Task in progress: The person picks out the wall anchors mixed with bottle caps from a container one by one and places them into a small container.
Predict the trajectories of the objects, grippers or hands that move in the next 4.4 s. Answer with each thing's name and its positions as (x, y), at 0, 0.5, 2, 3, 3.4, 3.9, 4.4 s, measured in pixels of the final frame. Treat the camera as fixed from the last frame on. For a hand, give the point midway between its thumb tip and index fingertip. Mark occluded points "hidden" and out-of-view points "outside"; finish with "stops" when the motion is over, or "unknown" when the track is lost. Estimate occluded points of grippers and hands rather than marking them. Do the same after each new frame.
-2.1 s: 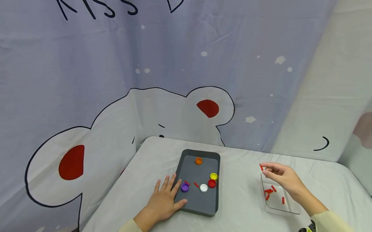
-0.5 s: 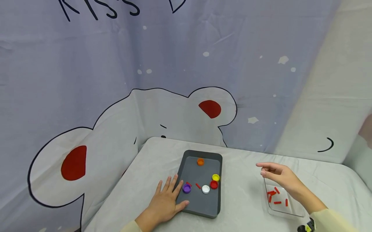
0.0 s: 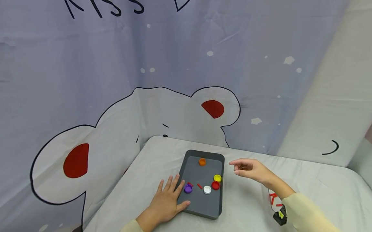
right hand: (230, 167) (208, 173) (188, 183) (188, 184) (188, 183) stops

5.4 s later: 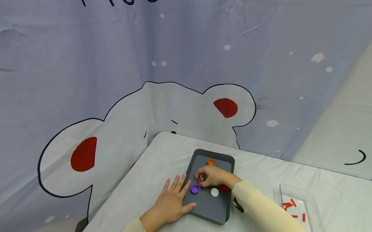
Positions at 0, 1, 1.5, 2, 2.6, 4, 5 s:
red wall anchor: (198, 182) (198, 182) (197, 183) (199, 176) (221, 168) (305, 185) (300, 205)
right hand: (196, 181) (197, 181) (197, 182) (199, 175) (220, 170) (302, 186) (307, 184)

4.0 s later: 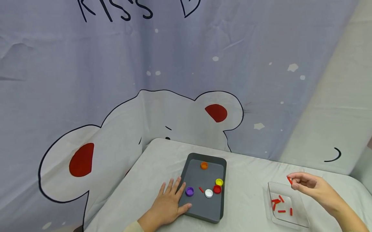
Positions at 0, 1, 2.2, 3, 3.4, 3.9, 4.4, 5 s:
red wall anchor: (289, 180) (286, 199) stops
right hand: (287, 181) (292, 180) (228, 170) (200, 177) (196, 183) stops

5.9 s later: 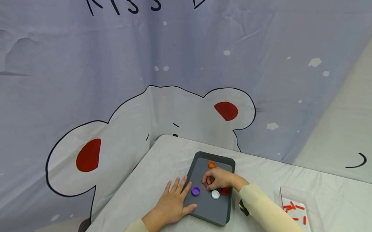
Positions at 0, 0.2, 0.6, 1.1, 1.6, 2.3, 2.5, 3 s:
red wall anchor: (206, 186) (205, 185) (209, 180) (226, 171) (259, 172) (300, 186) (304, 190) (308, 197)
right hand: (203, 185) (203, 184) (208, 181) (224, 172) (255, 172) (296, 186) (301, 190) (304, 196)

